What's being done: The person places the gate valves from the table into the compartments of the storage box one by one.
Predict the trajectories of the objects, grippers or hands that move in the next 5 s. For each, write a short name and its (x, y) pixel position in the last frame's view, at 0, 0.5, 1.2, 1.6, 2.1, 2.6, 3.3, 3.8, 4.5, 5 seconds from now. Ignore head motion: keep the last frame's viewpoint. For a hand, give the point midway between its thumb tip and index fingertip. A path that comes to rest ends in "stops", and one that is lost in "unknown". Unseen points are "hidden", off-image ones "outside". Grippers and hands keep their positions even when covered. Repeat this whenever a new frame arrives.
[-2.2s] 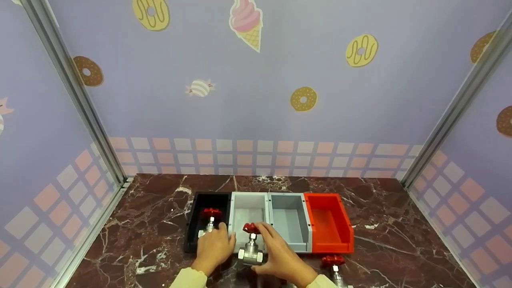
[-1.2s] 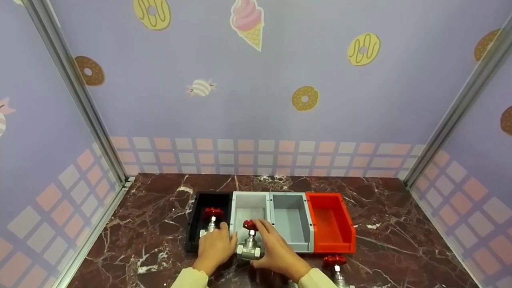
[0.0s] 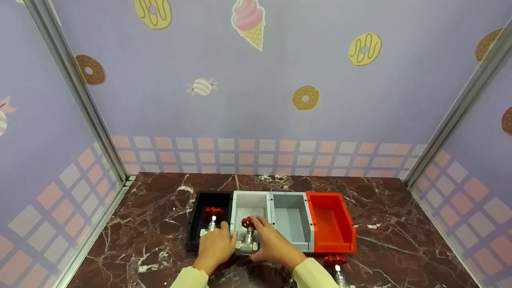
silver gate valve with red handwheel: (248, 238) (249, 233) (249, 227) (250, 225) (249, 223) (247, 222) (248, 224) stops
right hand: (248, 231) (248, 229) (250, 221) (250, 219) stops

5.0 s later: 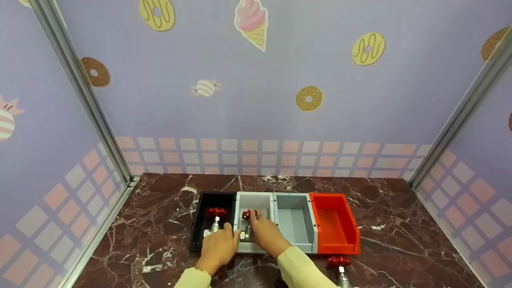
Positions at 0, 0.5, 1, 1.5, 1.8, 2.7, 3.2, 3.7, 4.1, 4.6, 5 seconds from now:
left hand: (232, 230) (232, 230) (232, 230) (233, 229) (232, 234) (247, 229) (257, 231) (263, 230) (266, 229) (269, 228) (271, 227)
right hand: (252, 217) (251, 217) (249, 219) (249, 219) (251, 219) (266, 223) (279, 229) (284, 242) (289, 253) (293, 267) (293, 270)

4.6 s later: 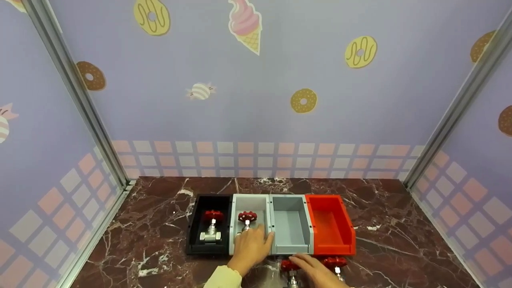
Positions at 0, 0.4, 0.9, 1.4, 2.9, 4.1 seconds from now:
silver gate valve with red handwheel: (293, 278) (293, 278) (293, 278) (291, 278) hidden (298, 264)

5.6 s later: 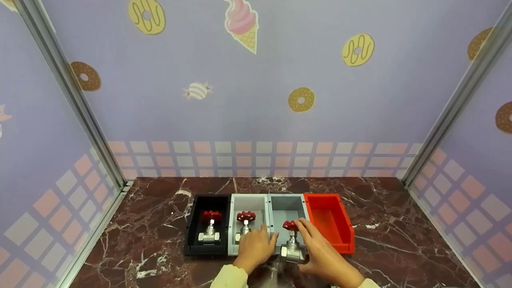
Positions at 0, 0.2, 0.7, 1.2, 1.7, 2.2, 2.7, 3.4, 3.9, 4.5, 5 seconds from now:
silver gate valve with red handwheel: (292, 243) (291, 242) (292, 236) (291, 232) (288, 230) (288, 229) (289, 227) (287, 227) stops
right hand: (296, 238) (295, 237) (293, 231) (293, 227) (290, 226) (289, 225) (290, 223) (289, 222) stops

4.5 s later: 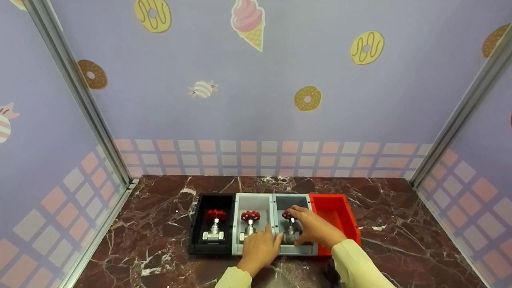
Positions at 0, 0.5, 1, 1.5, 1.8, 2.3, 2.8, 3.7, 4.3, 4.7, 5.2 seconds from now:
left hand: (273, 231) (273, 231) (273, 231) (273, 231) (273, 231) (274, 231) (274, 230) (290, 233) (300, 237) (304, 238) (307, 238)
right hand: (288, 222) (290, 221) (288, 223) (287, 223) (287, 223) (288, 222) (292, 224) (315, 234) (322, 245) (327, 256) (328, 262)

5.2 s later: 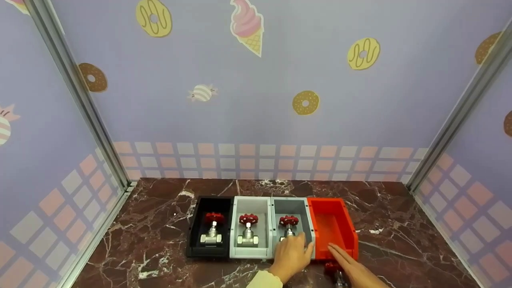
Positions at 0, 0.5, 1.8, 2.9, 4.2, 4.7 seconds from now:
silver gate valve with red handwheel: (338, 278) (338, 278) (338, 277) (339, 274) (342, 258) (340, 248)
right hand: (326, 265) (327, 268) (325, 271) (333, 261) (334, 252) (333, 243)

